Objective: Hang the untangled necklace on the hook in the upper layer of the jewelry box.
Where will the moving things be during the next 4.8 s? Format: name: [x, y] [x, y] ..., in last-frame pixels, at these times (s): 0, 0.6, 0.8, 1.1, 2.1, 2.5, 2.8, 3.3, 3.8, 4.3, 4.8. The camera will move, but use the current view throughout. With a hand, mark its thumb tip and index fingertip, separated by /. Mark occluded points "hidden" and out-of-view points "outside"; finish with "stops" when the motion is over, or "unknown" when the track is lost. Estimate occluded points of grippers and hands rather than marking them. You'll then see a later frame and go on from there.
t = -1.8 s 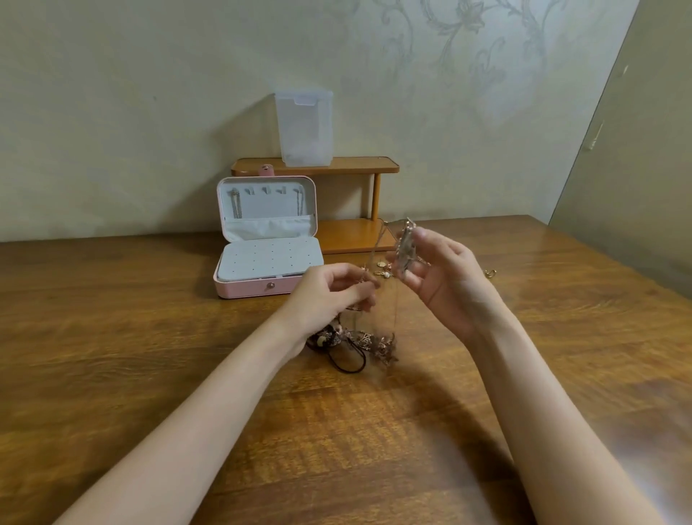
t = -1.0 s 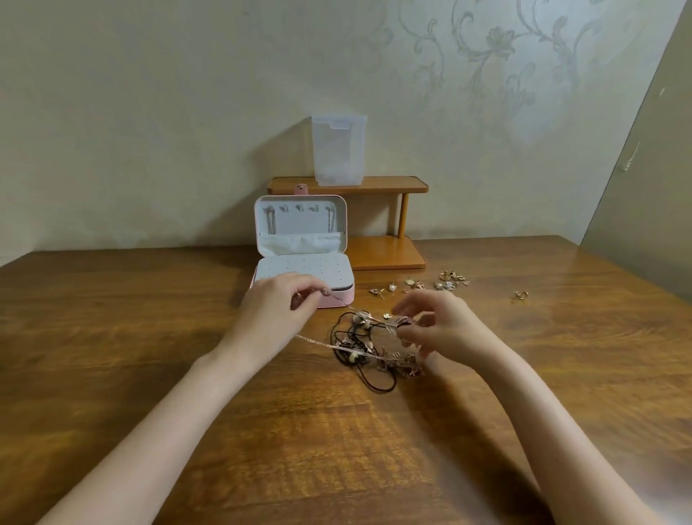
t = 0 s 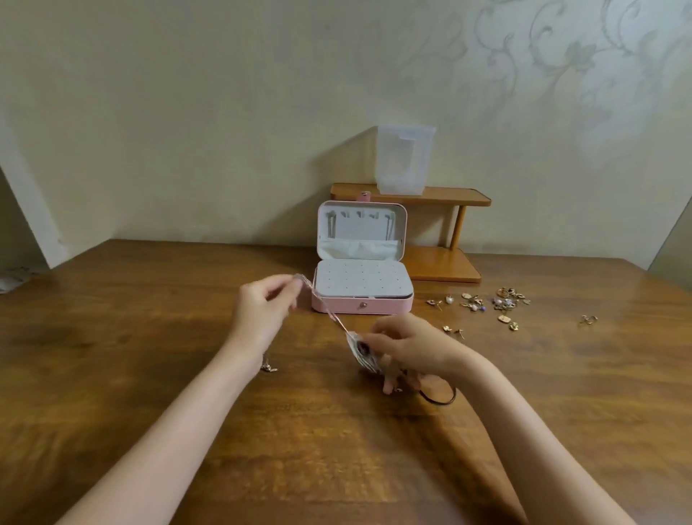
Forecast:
chain necklace with feather pendant: [362, 351] [351, 358] [365, 367] [341, 369] [342, 371] [341, 371] [342, 372] [351, 377] [368, 358] [354, 375] [354, 377]
left hand: [298, 278]/[309, 282] [347, 278]/[358, 276] [354, 296]/[363, 295] [362, 308]/[367, 307] [362, 341]/[363, 334] [364, 340]/[366, 337] [363, 336]/[362, 320] [360, 350]/[361, 327] [362, 352]/[366, 334] [363, 345]/[364, 325] [364, 348]/[375, 317]
right hand: [363, 338]/[366, 353] [367, 290]/[357, 288] [371, 298]/[364, 296] [367, 308]/[366, 311] [365, 332]/[364, 337] [368, 337]/[367, 341] [364, 329]/[363, 339] [364, 342]/[363, 332] [362, 347]/[361, 330] [369, 342]/[362, 323] [369, 349]/[362, 324]

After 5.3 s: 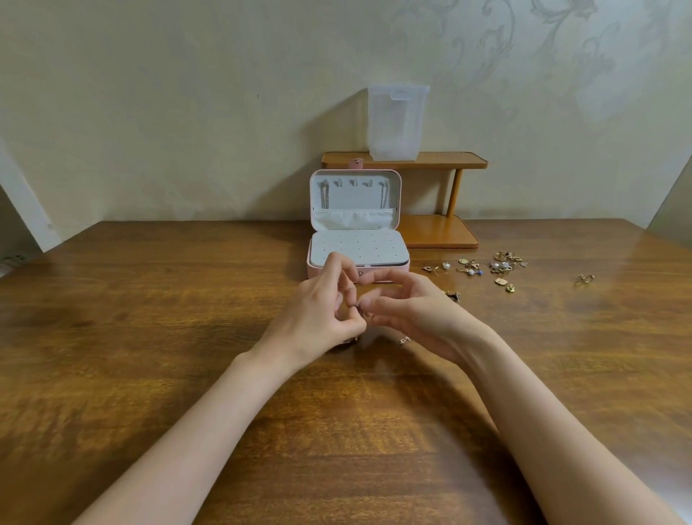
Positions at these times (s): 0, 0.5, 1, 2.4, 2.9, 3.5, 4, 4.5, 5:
chain necklace with feather pendant: [349, 340] [346, 338] [355, 338] [339, 336] [342, 336] [337, 335] [339, 335] [342, 326] [364, 324]
left hand: [361, 311]/[359, 281] [357, 307]/[354, 281] [357, 308]/[352, 291] [354, 297]/[340, 278] [348, 302]/[345, 292] [339, 314]/[341, 299] [334, 304]/[338, 310] [336, 267]/[341, 264] [335, 271]/[343, 263]
right hand: [362, 308]/[354, 284] [352, 302]/[359, 279] [351, 301]/[358, 286] [354, 298]/[361, 274] [350, 307]/[359, 279] [343, 318]/[348, 291] [369, 302]/[359, 309] [372, 274]/[372, 278] [368, 284]/[385, 287]

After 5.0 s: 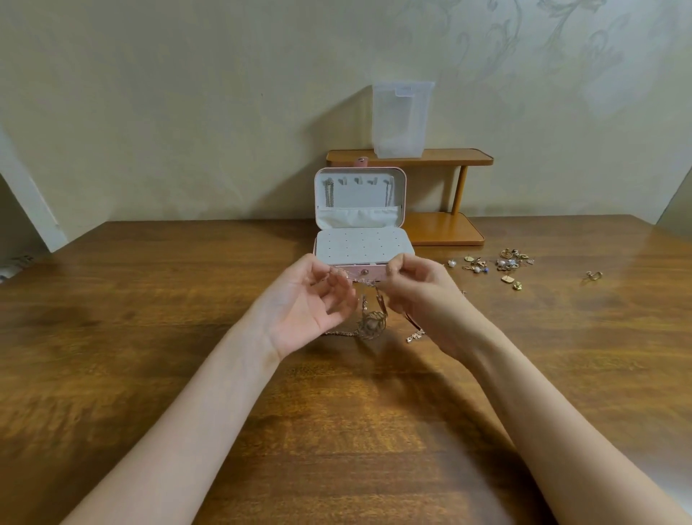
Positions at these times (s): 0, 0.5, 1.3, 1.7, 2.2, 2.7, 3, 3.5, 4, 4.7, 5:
chain necklace with feather pendant: [371, 323] [357, 333] [349, 314] [368, 311] [388, 325] [408, 339] [416, 346] [396, 344] [408, 339] [394, 340] [407, 328]
left hand: [341, 270]/[349, 261] [350, 289]/[346, 277] [334, 273]/[342, 280] [370, 291]/[368, 289] [366, 293]/[359, 308] [333, 267]/[337, 266] [347, 260]/[343, 269] [364, 278]/[359, 279] [333, 275]/[335, 268] [339, 268]/[356, 291] [274, 254]/[296, 269]
right hand: [374, 283]/[391, 285] [371, 287]/[389, 307] [371, 279]/[372, 290] [385, 269]/[380, 288] [383, 284]/[388, 297] [366, 294]/[375, 301] [357, 301]/[358, 315] [360, 295]/[357, 305] [370, 297]/[377, 305] [380, 253]/[376, 296] [422, 244]/[405, 256]

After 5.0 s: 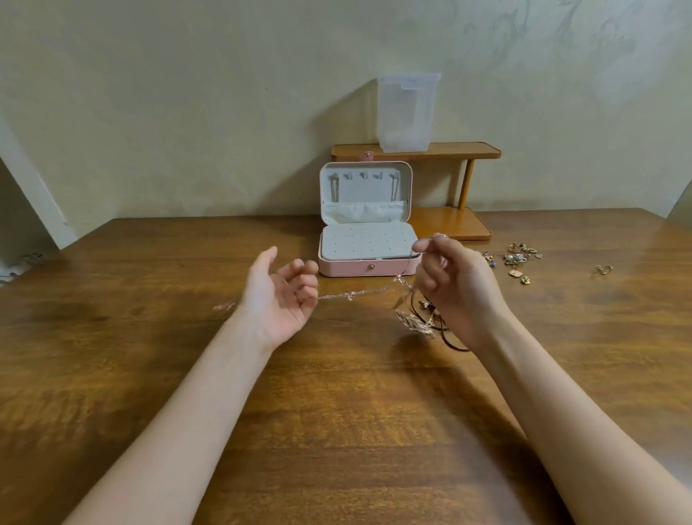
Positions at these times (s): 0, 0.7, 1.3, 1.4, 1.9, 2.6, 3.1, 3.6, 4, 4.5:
chain necklace with feather pendant: [414, 322] [435, 335] [436, 334] [435, 334] [421, 338] stops
left hand: [281, 249]/[302, 264] [389, 313]/[391, 312] [384, 306]/[384, 309] [367, 295]/[370, 298] [361, 289]/[365, 293] [371, 297]/[372, 301] [369, 302]/[365, 307] [364, 297]/[362, 302] [370, 296]/[359, 300] [366, 309]/[361, 293]
right hand: [429, 238]/[412, 250] [404, 247]/[393, 258] [405, 253]/[394, 267] [393, 266]/[384, 281] [359, 298]/[363, 298] [373, 296]/[372, 302] [367, 303]/[367, 306] [363, 300]/[365, 294] [364, 298]/[380, 282] [366, 302]/[375, 286]

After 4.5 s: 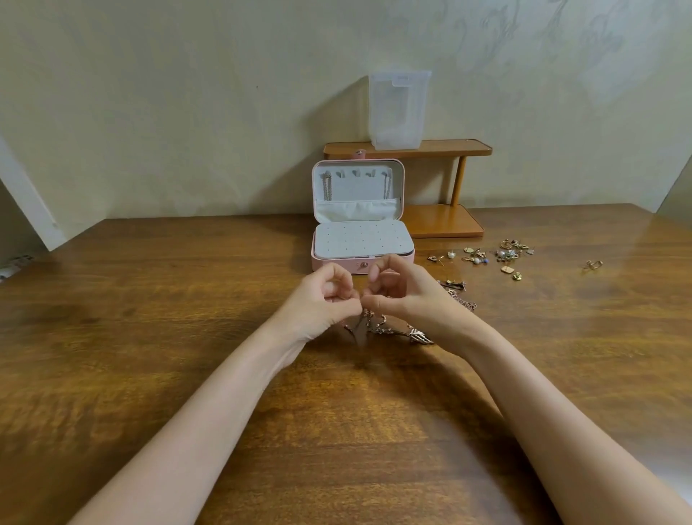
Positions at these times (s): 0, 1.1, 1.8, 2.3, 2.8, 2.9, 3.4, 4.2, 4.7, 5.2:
chain necklace with feather pendant: [416, 336] [414, 336] [380, 337] [418, 332] [422, 333] [418, 336] [409, 327] [403, 308] [397, 336] [338, 330]
left hand: [359, 307]/[353, 291] [363, 310]/[367, 295] [368, 307]/[373, 285] [354, 285]/[361, 287] [348, 275]/[345, 275] [346, 268]/[345, 272] [316, 250]/[336, 248] [351, 285]/[333, 224] [322, 261]/[317, 238] [294, 234]/[300, 221]
right hand: [359, 300]/[367, 284] [363, 310]/[360, 287] [371, 293]/[385, 277] [381, 276]/[393, 256] [375, 290]/[376, 267] [376, 293]/[376, 287] [393, 250]/[392, 297] [390, 251]/[393, 234] [364, 281]/[360, 270] [316, 341]/[333, 316]

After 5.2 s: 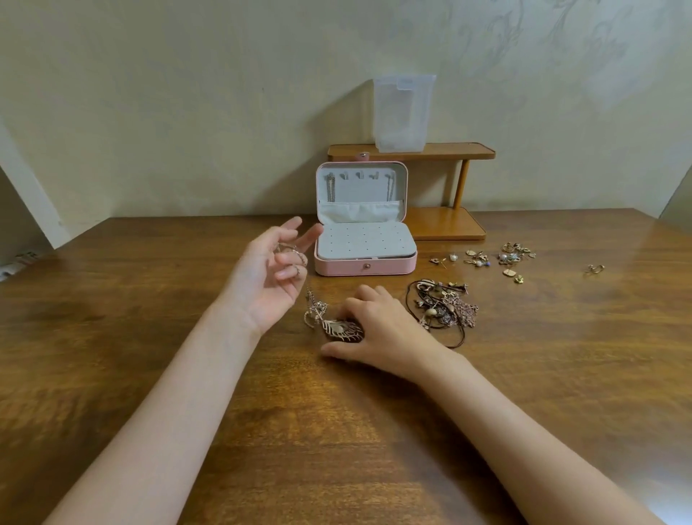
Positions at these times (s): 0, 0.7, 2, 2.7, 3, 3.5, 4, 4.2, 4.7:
chain necklace with feather pendant: [341, 330] [416, 282] [418, 325] [408, 324] [394, 329] [380, 335] [379, 338] [380, 339] [387, 341]
left hand: [299, 235]/[304, 222] [332, 269]/[342, 262] [332, 275]/[337, 281] [365, 288]/[367, 282] [362, 290]/[364, 289] [363, 297]/[363, 298] [372, 306]/[372, 297] [373, 302]/[374, 296] [366, 300]/[366, 291]
right hand: [319, 341]/[336, 317] [388, 252]/[376, 267] [369, 279]/[373, 288] [368, 280]/[368, 291] [363, 287]/[364, 291] [364, 298]/[364, 305] [369, 305]/[371, 310] [373, 299]/[372, 307] [377, 297]/[383, 293]

